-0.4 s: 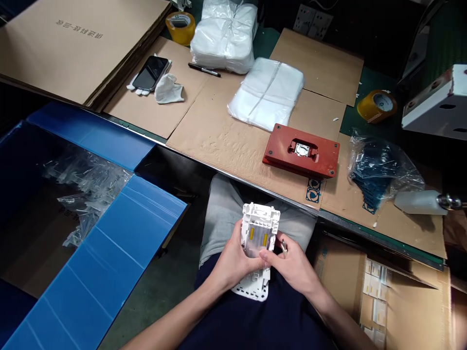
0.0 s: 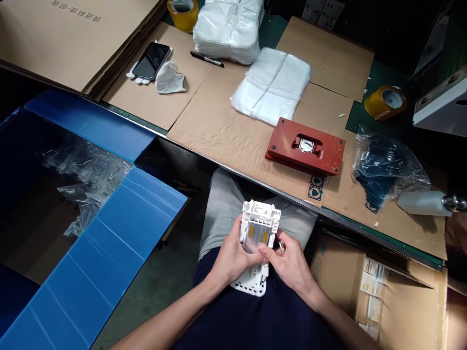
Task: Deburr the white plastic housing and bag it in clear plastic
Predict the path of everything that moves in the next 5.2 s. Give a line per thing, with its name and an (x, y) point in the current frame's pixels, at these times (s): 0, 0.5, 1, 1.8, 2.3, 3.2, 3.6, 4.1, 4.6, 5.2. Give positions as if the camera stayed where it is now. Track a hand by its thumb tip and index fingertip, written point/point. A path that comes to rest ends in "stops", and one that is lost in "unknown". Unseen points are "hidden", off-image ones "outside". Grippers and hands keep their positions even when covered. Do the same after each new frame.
white plastic housing: (255, 248) (253, 240) (276, 245) (278, 238) (268, 215) (272, 218) (273, 219) (270, 213) (343, 165) (337, 118)
dark square gasket: (315, 193) (315, 193) (314, 191) (353, 171) (282, 226) (278, 220) (279, 220) (270, 212) hidden hidden
utility knife: (281, 247) (321, 225) (341, 212) (373, 192) (325, 242) (323, 236) (322, 235) (323, 230) (387, 204) (370, 118)
left hand: (271, 256)/(254, 216) (262, 226)/(261, 215) (283, 221)/(281, 213) (287, 232)/(279, 214) (275, 220)/(266, 211) (275, 220)/(268, 215) (276, 221)/(268, 215) (275, 218)/(266, 209) (298, 197)/(289, 181) (238, 200)/(239, 197)
right hand: (260, 247)/(261, 235) (301, 213)/(292, 212) (319, 194)/(316, 188) (358, 178)/(359, 177) (299, 229)/(305, 207) (295, 224)/(301, 201) (293, 222)/(300, 200) (301, 213)/(307, 194) (388, 179)/(387, 159) (346, 137)/(357, 85)

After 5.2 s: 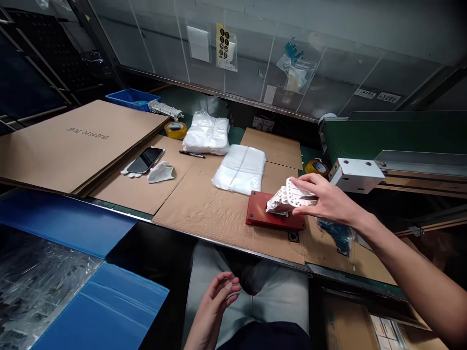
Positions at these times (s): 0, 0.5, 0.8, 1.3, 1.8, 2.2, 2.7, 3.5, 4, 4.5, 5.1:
white plastic housing: (290, 198) (284, 199) (276, 235) (224, 320) (210, 320) (218, 307) (220, 307) (221, 324) (218, 343) (222, 329) (235, 298)
dark square gasket: hidden hidden hidden hidden (196, 279) (221, 303) (221, 303) hidden hidden hidden hidden
utility knife: (306, 197) (302, 198) (337, 229) (239, 181) (241, 182) (242, 176) (249, 174) (247, 181) (249, 174) (257, 169) (270, 167)
clear plastic bag: hidden hidden hidden hidden hidden hidden hidden hidden hidden (253, 177) (267, 176)
left hand: (233, 278)/(232, 274) (248, 265)/(251, 261) (234, 223)/(264, 221) (184, 280)/(221, 269) (198, 324)/(216, 289) (223, 343)/(222, 281) (219, 344)/(229, 295) (188, 286)/(226, 278) (189, 290)/(223, 280) (192, 288)/(225, 274) (201, 286)/(226, 271)
right hand: (299, 211)/(293, 179) (290, 211)/(280, 185) (306, 237)/(291, 197) (234, 187)/(239, 186) (236, 188)/(241, 187) (239, 185)/(241, 183) (243, 184)/(245, 181) (244, 189)/(248, 186) (247, 181)/(250, 179) (255, 176)/(258, 173) (266, 174)/(271, 171)

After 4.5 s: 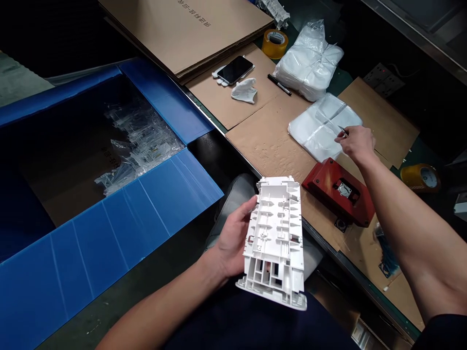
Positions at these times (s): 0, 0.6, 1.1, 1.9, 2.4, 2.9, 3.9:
white plastic housing: (275, 241) (280, 229) (271, 217) (280, 228) (280, 246) (288, 244) (274, 246)
utility knife: (344, 132) (369, 136) (379, 163) (358, 254) (369, 254) (338, 273) (302, 271)
clear plastic bag: (332, 139) (354, 146) (340, 163) (317, 233) (342, 227) (336, 233) (268, 230)
left hand: (258, 199)/(290, 206) (255, 202)/(278, 205) (254, 197)/(267, 200) (285, 213)/(282, 207) (288, 249)/(292, 197) (301, 237)/(292, 216) (254, 221)/(251, 231)
right hand: (336, 139)/(342, 138) (357, 142)/(364, 142) (355, 162)/(352, 154) (348, 242)/(338, 237) (345, 237)/(331, 232) (320, 267)/(316, 280) (291, 251)/(288, 248)

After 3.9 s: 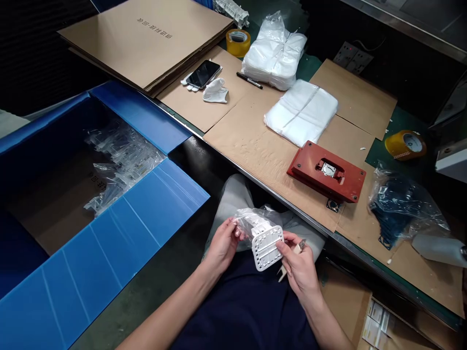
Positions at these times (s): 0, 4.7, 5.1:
utility knife: (293, 259) (314, 269) (361, 259)
right hand: (279, 241)/(279, 239) (314, 269)/(301, 265) (360, 259)/(349, 248)

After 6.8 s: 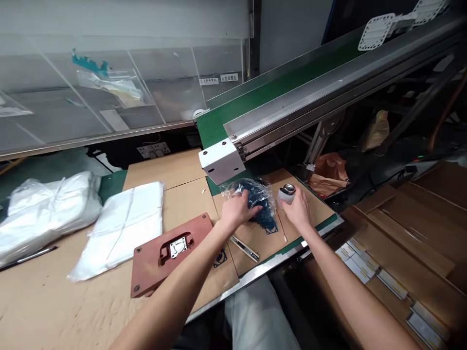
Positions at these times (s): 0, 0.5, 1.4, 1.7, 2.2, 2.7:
clear bag of dark gaskets: (254, 202) (251, 199) (249, 206) (248, 201) (243, 191) (149, 195)
left hand: (254, 200)/(247, 194) (229, 182)/(230, 185) (238, 212)/(233, 211) (228, 197)/(226, 201) (190, 185)/(196, 190) outside
right hand: (281, 199)/(292, 186) (288, 211)/(293, 200) (264, 217)/(269, 216) (261, 202)/(264, 202) (273, 168)/(265, 164) (163, 171)/(154, 169)

